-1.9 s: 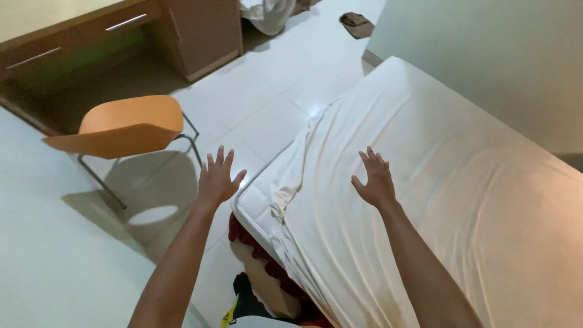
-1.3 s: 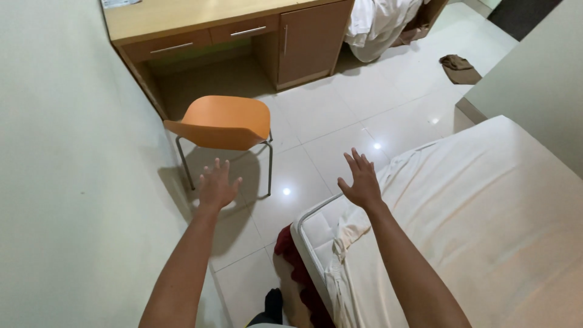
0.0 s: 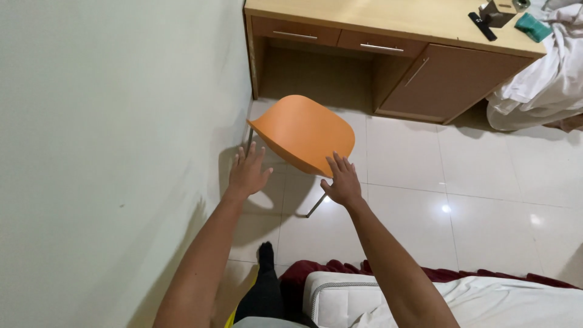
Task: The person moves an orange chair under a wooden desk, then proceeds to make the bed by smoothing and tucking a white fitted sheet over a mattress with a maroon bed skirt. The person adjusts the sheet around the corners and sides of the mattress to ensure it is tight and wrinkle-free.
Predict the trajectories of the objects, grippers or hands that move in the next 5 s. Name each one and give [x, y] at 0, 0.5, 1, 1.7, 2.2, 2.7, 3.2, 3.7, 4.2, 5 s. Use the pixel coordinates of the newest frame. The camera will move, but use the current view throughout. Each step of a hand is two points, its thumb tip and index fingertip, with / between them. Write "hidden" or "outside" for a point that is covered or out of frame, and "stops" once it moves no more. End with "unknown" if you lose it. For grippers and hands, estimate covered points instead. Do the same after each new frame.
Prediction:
orange chair: [303, 136] [303, 136] [304, 127] [304, 125] [314, 119] [312, 103] [313, 63] [311, 31] [300, 19] [303, 11]
left hand: [271, 170]/[262, 148] [276, 159]/[275, 134] [287, 154]/[282, 153] [290, 156]/[288, 155] [304, 149]/[304, 148] [311, 132]/[310, 129] [314, 86]/[312, 86] [310, 47]/[307, 46] [297, 22]/[294, 21] [298, 15]/outside
right hand: [322, 181]/[329, 156] [305, 172]/[313, 148] [313, 164]/[310, 159] [320, 162]/[317, 159] [334, 150]/[337, 149] [341, 129]/[345, 127] [342, 79]/[346, 77] [336, 43]/[337, 42] [320, 20]/[322, 17] [322, 11]/outside

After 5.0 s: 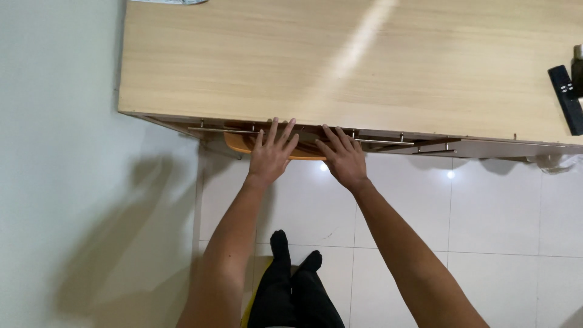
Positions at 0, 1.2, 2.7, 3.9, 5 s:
orange chair: [296, 153] [299, 168] stops
left hand: [287, 160]/[296, 134] [298, 161]/[294, 137] [296, 163]/[292, 139] [295, 166]/[290, 141] [321, 231]/[311, 198]
right hand: [326, 157]/[318, 140] [302, 158]/[311, 130] [306, 158]/[311, 134] [306, 162]/[310, 139] [365, 257]/[387, 228]

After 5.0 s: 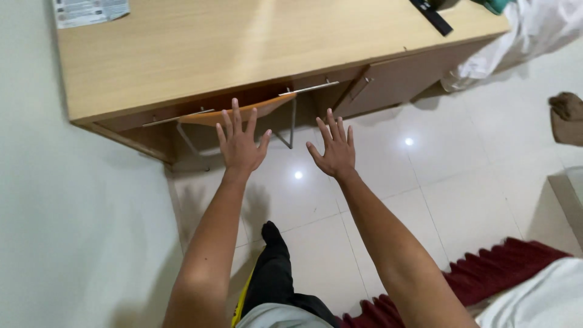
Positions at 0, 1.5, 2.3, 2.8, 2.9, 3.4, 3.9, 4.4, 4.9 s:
left hand: [269, 132]/[254, 109] outside outside outside outside outside outside outside outside
right hand: [308, 145]/[319, 118] outside outside outside outside outside outside outside outside

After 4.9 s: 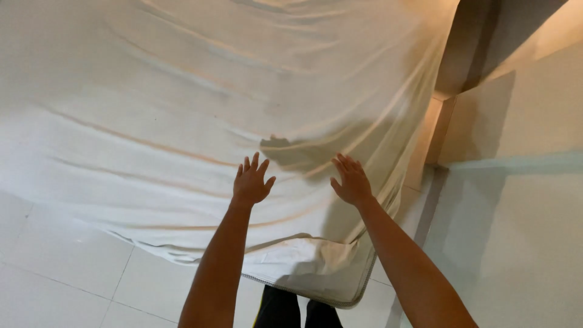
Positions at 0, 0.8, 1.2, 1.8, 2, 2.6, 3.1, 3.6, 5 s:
white fitted sheet: [228, 109] [258, 123] [262, 128] [265, 137] [266, 138] [268, 139] [270, 139] [283, 151] [276, 168]
left hand: [273, 178]/[266, 159] [288, 174]/[289, 162] [288, 172]/[288, 164] [285, 169]/[284, 158] [286, 170]/[288, 169] [284, 175]/[288, 173] [294, 195]/[287, 173] [298, 196]/[290, 170] [287, 199]/[293, 190]
right hand: [332, 179]/[334, 159] [306, 184]/[307, 159] [308, 174]/[307, 161] [308, 167]/[312, 166] [307, 173]/[309, 164] [307, 171]/[305, 163] [302, 192]/[305, 172] [308, 210]/[305, 183] [307, 193]/[304, 190]

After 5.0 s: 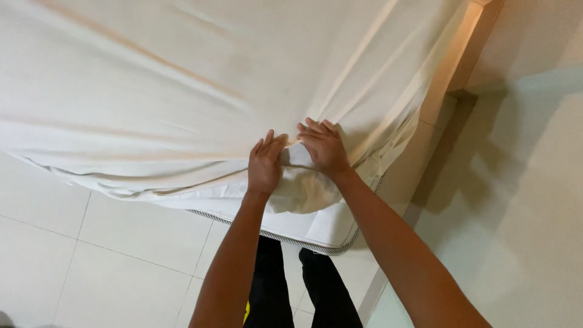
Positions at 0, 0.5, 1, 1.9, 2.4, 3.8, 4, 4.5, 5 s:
white fitted sheet: [232, 87] [238, 88] [248, 97] [251, 102] [229, 110] [198, 114] [204, 112] [213, 108] [230, 105]
left hand: [277, 150]/[284, 137] [326, 174]/[320, 145] [340, 180]/[345, 154] [342, 182]/[350, 161] [268, 196]/[256, 168] [157, 219]/[161, 207] [162, 216]/[166, 206] [226, 213]/[204, 189] [343, 209]/[347, 176]
right hand: [303, 141]/[300, 138] [340, 157]/[334, 132] [351, 175]/[346, 148] [358, 175]/[351, 160] [310, 189]/[305, 161] [209, 215]/[186, 202] [206, 220]/[189, 206] [260, 197]/[252, 175] [373, 187]/[374, 160]

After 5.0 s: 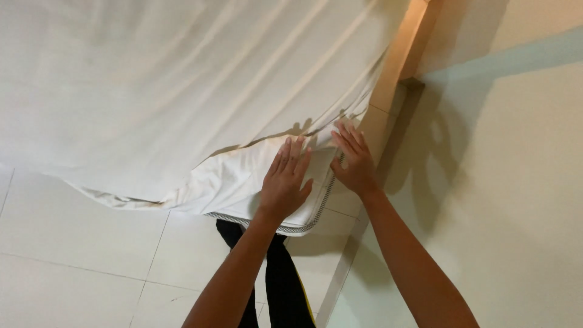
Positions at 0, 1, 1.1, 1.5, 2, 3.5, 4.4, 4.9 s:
white fitted sheet: [191, 91] [227, 102] [229, 106] [228, 109] [214, 121] [206, 126] [220, 141] [216, 160]
left hand: [310, 180]/[309, 147] [323, 188]/[335, 170] [323, 186]/[337, 167] [323, 193]/[325, 172] [263, 211]/[254, 185] [261, 204]/[260, 186] [266, 213]/[263, 199] [271, 224]/[268, 213]
right hand: [336, 158]/[333, 131] [359, 169]/[356, 164] [361, 169]/[357, 163] [349, 173]/[350, 153] [290, 204]/[288, 173] [298, 191]/[282, 168] [291, 202]/[285, 189] [310, 223]/[299, 209]

